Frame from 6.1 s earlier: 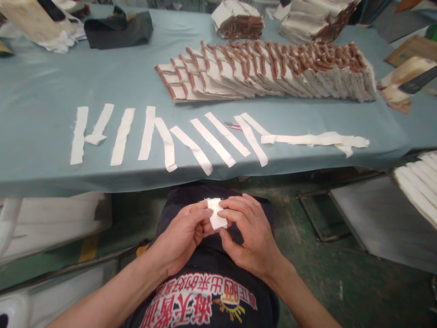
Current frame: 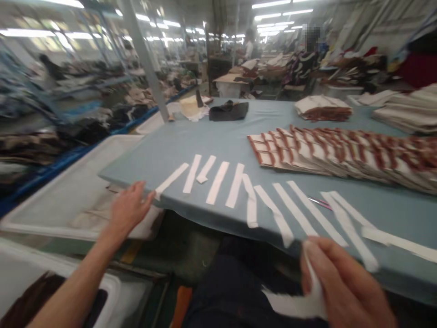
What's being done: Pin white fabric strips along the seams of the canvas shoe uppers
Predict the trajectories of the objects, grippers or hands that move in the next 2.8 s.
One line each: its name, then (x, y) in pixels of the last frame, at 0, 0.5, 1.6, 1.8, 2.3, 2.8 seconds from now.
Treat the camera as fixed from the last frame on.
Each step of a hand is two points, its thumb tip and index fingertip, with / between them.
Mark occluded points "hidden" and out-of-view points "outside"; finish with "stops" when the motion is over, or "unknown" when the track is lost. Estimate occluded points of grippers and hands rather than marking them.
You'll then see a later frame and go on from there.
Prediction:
white fabric strip: hidden (322, 276) (313, 320) (310, 309) (307, 296) (307, 295)
left hand: (154, 193)/(148, 187) (314, 297)/(321, 270) outside outside (329, 319)/outside (304, 291)/(299, 284)

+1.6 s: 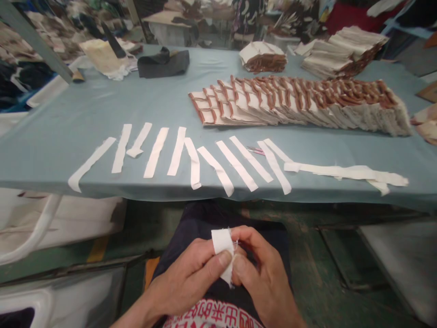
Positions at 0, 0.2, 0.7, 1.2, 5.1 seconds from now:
white fabric strip: (224, 251) (224, 243) (226, 233) (225, 232) hidden
canvas shoe upper with brown lining: (200, 107) (200, 107) (200, 107) (200, 107) (199, 91)
left hand: (236, 254)/(246, 284) (235, 254)/(239, 282) (239, 243)/(231, 269) (221, 230)/(223, 226) (204, 81)/(199, 83)
right hand: (231, 249)/(227, 246) (224, 242)/(221, 245) (225, 228)/(223, 241) (229, 222)/(223, 219) unknown

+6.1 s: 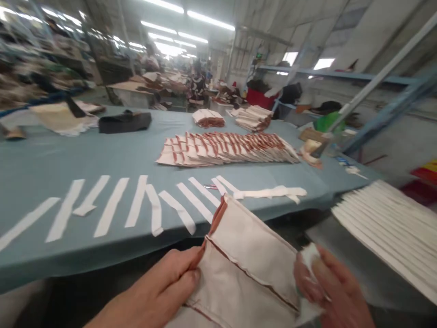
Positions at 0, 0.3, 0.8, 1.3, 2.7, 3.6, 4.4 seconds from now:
white fabric strip: (311, 264) (318, 291) (275, 279) (270, 307) (239, 309) (214, 277) (222, 306)
canvas shoe upper with brown lining: (242, 273) (240, 287) (250, 289) (249, 297) (197, 286) (193, 279) (201, 288)
left hand: (190, 275)/(206, 274) (215, 289)/(234, 279) (210, 277)/(229, 273) (214, 288)/(227, 270) (195, 292)/(194, 308) (192, 286)/(190, 305) (201, 284)/(197, 303)
right hand: (302, 260)/(298, 276) (313, 268)/(304, 272) (277, 279)/(282, 295) (283, 306)/(277, 311) (231, 286)/(230, 305) (204, 292)/(207, 289) (205, 284)/(207, 294)

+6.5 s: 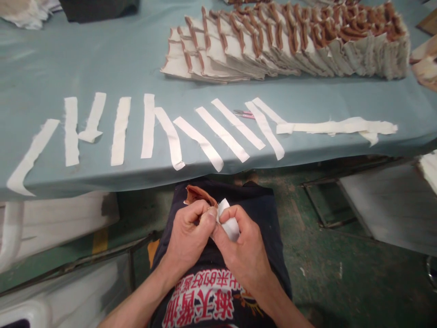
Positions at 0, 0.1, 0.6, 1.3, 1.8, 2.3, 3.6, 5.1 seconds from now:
white fabric strip: (229, 223) (228, 223) (237, 220) (258, 212) (250, 227) (244, 227) (240, 229) (235, 237)
canvas shoe upper with brown lining: (208, 204) (206, 204) (215, 212) (237, 221) (229, 212) (222, 211) (221, 215) (218, 214)
left hand: (213, 209)/(204, 231) (213, 209)/(201, 232) (221, 210)/(209, 235) (243, 216)/(235, 235) (243, 219)/(235, 234) (233, 211)/(227, 234) (226, 228)/(230, 237) (227, 225)/(225, 235)
right hand: (213, 222)/(223, 227) (212, 222)/(222, 226) (220, 221)/(232, 230) (258, 219)/(253, 223) (249, 221)/(243, 208) (240, 218)/(239, 229) (234, 222)/(244, 237) (231, 212)/(244, 232)

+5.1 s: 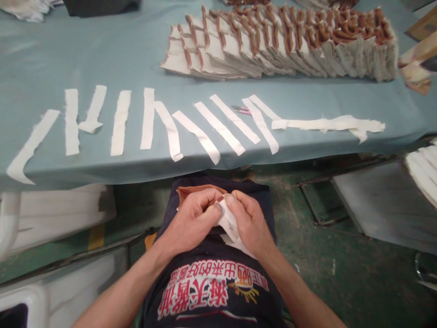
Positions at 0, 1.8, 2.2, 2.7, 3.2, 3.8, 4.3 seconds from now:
white fabric strip: (228, 220) (246, 239) (267, 264) (251, 255) (245, 248) (246, 245) (261, 269)
canvas shoe upper with brown lining: (213, 199) (223, 209) (250, 216) (253, 219) (246, 216) (248, 216) (243, 217)
left hand: (221, 208)/(219, 218) (237, 196)/(214, 205) (266, 225)/(252, 234) (254, 219)/(243, 220) (237, 210)/(236, 218) (240, 221)/(251, 217) (235, 232)/(259, 234)

